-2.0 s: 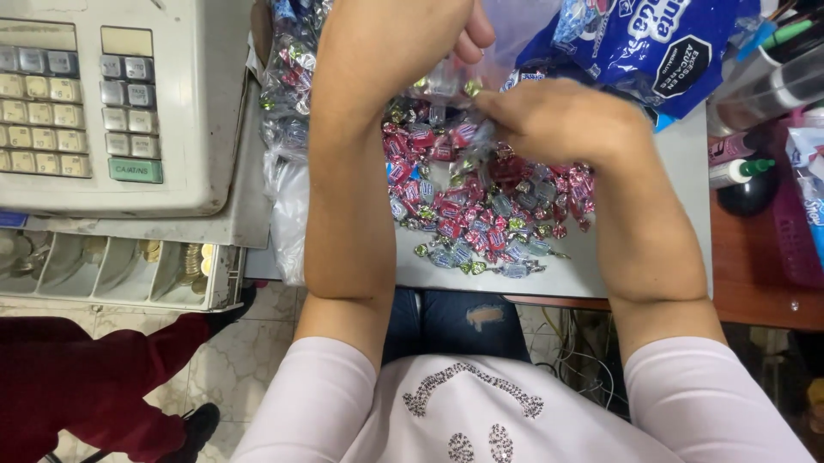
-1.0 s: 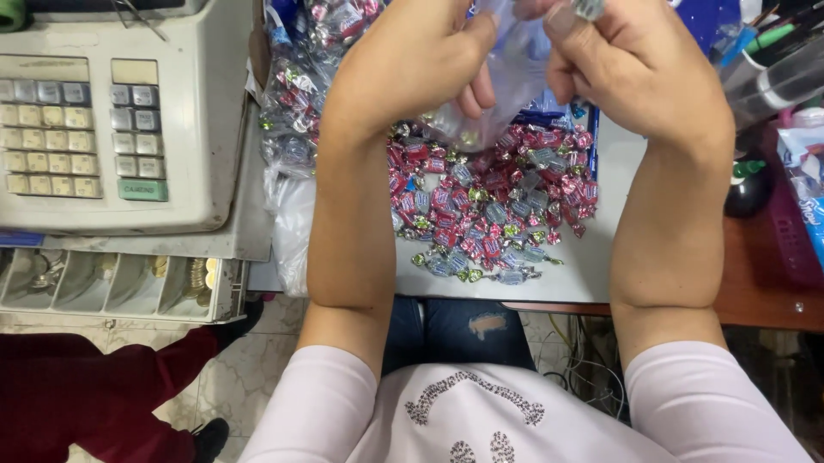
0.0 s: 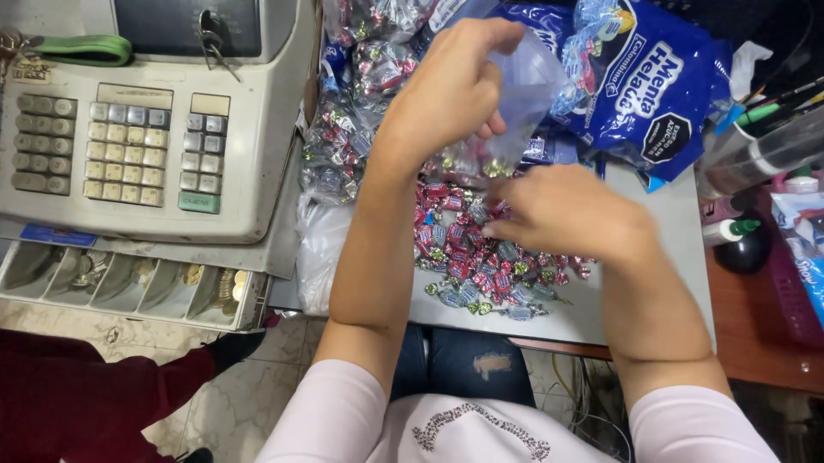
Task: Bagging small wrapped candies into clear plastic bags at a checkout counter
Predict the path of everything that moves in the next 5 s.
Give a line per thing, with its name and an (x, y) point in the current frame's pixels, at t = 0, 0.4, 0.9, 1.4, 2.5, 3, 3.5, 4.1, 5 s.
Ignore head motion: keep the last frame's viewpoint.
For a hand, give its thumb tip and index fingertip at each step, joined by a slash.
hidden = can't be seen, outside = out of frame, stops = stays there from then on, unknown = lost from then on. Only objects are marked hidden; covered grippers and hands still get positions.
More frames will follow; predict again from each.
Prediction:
clear plastic bag of mixed candies: (500, 116) (489, 128) (487, 124) (505, 137) (510, 148) (500, 138) (494, 148) (531, 166) (440, 294)
bunch of red wrapped candies: hidden (458, 207) (481, 185) (608, 121) hidden (539, 70) hidden hidden hidden
left hand: (478, 75)/(523, 38) (479, 80)/(491, 103) (478, 81)/(485, 119) (496, 92)/(524, 77) (518, 115)/(547, 88) (504, 105)/(524, 49) (497, 94)/(513, 98) (515, 77)/(540, 85) (484, 277)/(507, 294)
right hand: (487, 224)/(507, 204) (470, 211)/(458, 202) (492, 182)/(488, 181) (597, 76)/(593, 78) unknown

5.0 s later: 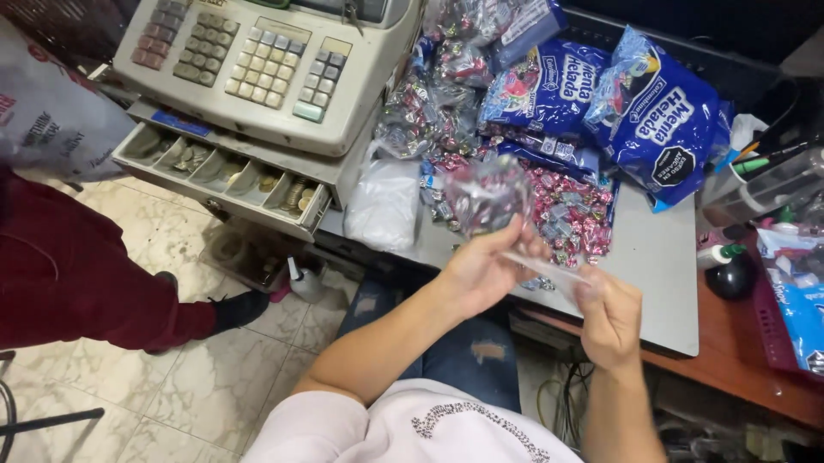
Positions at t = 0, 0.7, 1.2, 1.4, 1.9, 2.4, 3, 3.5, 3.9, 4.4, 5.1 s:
clear plastic bag of mixed candies: (492, 203) (431, 284) (480, 390) (482, 368) (473, 360) (487, 345) (505, 365) (685, 240) (636, 234) stops
left hand: (519, 220)/(535, 238) (480, 321)/(467, 323) (489, 345)/(501, 343) (484, 338)/(504, 323) (474, 331)/(487, 326) (491, 339)/(495, 342) (502, 347)/(500, 350) (494, 333)/(501, 327) (409, 277)/(408, 275) (375, 234)/(376, 226) (385, 244)/(389, 251)
right hand: (585, 284)/(580, 313) (497, 345)/(492, 341) (520, 339)/(508, 335) (507, 335)/(514, 323) (479, 348)/(509, 338) (488, 340)/(497, 335) (532, 339)/(536, 314) (663, 254)/(699, 228) (539, 256)/(541, 247) (396, 241)/(391, 232) (415, 235)/(411, 238)

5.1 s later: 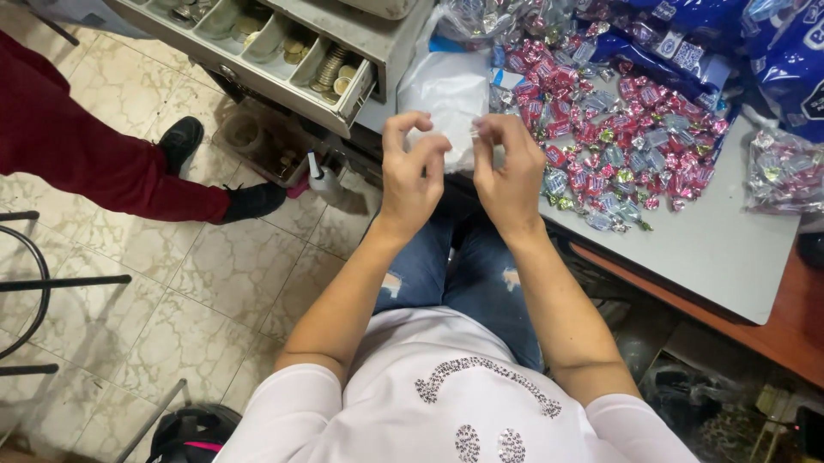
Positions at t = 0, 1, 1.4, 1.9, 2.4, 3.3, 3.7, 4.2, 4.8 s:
clear plastic bag: hidden hidden hidden hidden hidden hidden hidden (462, 152) (558, 222)
left hand: (442, 142)/(446, 151) (454, 148)/(465, 118) (454, 151)/(462, 119) (457, 155)/(456, 117) (444, 148)/(456, 134) (455, 153)/(459, 137) (443, 130)/(441, 133) (441, 124)/(433, 110) (435, 147)/(431, 146)
right hand: (480, 135)/(477, 137) (467, 141)/(468, 134) (469, 136)/(473, 140) (462, 151)/(485, 153) (474, 149)/(468, 143) (475, 154)/(477, 150) (490, 192)/(491, 188) (481, 191)/(485, 196) (667, 266)/(674, 262)

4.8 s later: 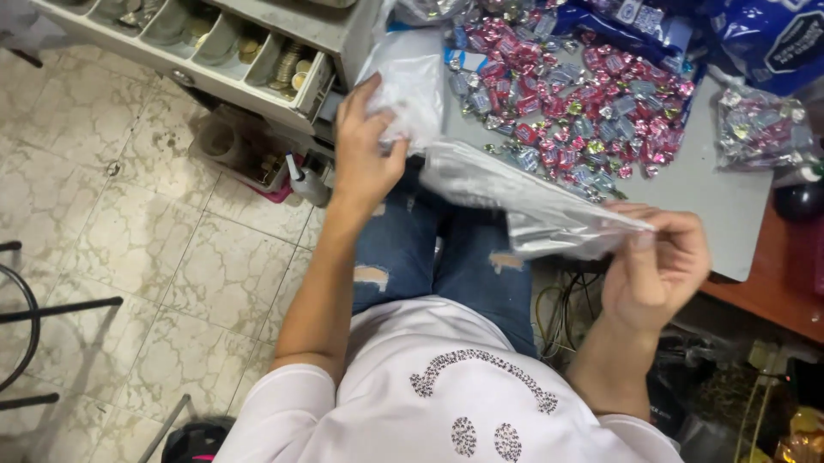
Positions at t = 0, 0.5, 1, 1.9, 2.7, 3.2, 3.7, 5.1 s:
clear plastic bag: (528, 199) (521, 276) (571, 230) (578, 231) (518, 264) (527, 244) (521, 250) outside
clear plastic bag: (528, 199) (522, 276) (577, 239) (578, 237) (531, 294) (626, 260) (764, 109) hidden
left hand: (400, 136)/(397, 135) (522, 271)/(541, 200) (486, 223)/(492, 192) (488, 226)/(481, 190) (525, 242)/(504, 214) (488, 238)/(528, 247) (501, 233)/(512, 243) outside/(796, 2)
right hand: (636, 233)/(644, 228) (566, 256)/(576, 247) (657, 226)/(689, 210) (697, 216)/(719, 211) (517, 258)/(526, 259) (658, 242)/(680, 232) (823, 80)/outside outside

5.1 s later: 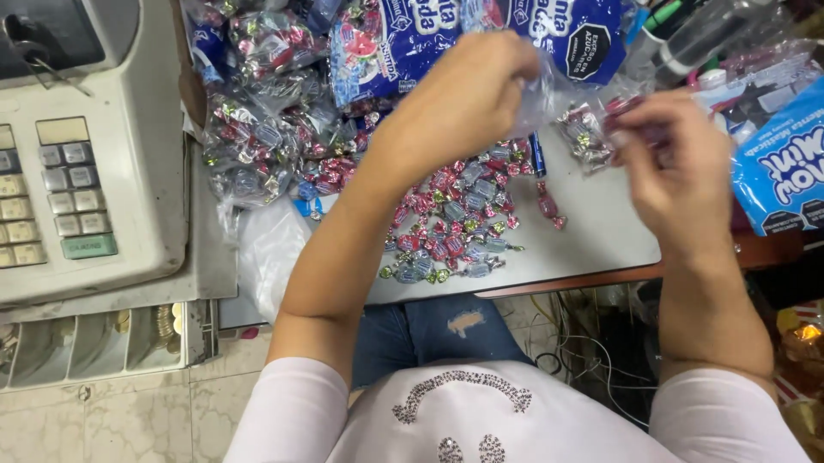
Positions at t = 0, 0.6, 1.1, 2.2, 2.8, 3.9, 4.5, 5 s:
clear plastic bag: (534, 96) (524, 93) (493, 59) (489, 75) (482, 84) (471, 89) (466, 91) (463, 96)
red wrapped candy: (628, 118) (571, 89) hidden hidden hidden hidden hidden hidden
left hand: (499, 81)/(538, 95) (496, 106)/(572, 57) (461, 67)/(488, 24) (475, 76)/(494, 28) (472, 74)/(465, 86) (475, 75)/(454, 110) (463, 77)/(439, 115) (461, 78)/(440, 122)
right hand: (617, 133)/(626, 121) (544, 93)/(547, 50) (491, 171)/(502, 137) (566, 118)/(571, 85) (532, 150)/(518, 134) (550, 103)/(539, 64) (519, 179)/(517, 159) (559, 183)/(543, 167)

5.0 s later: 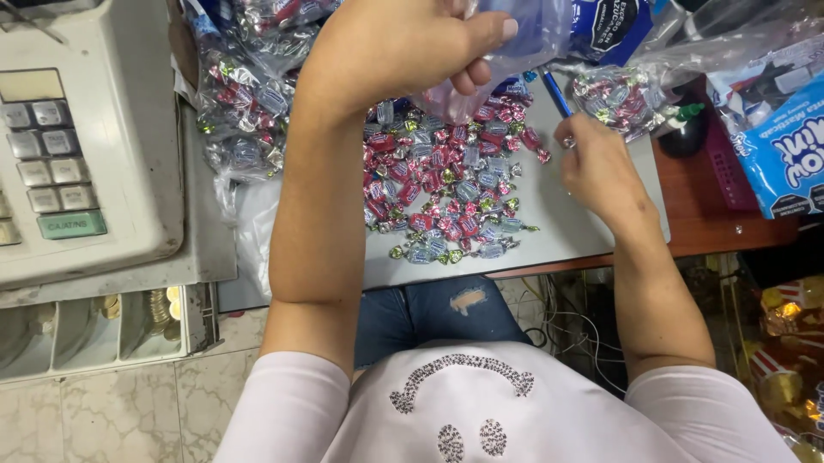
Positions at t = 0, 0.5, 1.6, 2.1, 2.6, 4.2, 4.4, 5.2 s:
clear plastic bag: (505, 51) (508, 49) (477, 59) (483, 55) (491, 53) (483, 66) (481, 60) (476, 60)
red wrapped candy: hidden hidden (508, 121) (589, 50) hidden hidden hidden hidden
left hand: (505, 30)/(475, 82) (510, 46)/(483, 93) (485, 17)/(466, 70) (487, 21)/(466, 73) (499, 32)/(469, 70) (486, 36)/(486, 89) (476, 19)/(475, 77) (478, 11)/(462, 81)
right hand: (577, 156)/(561, 140) (582, 4)/(611, 1) (511, 146)/(506, 122) (637, 61)/(640, 67) unknown

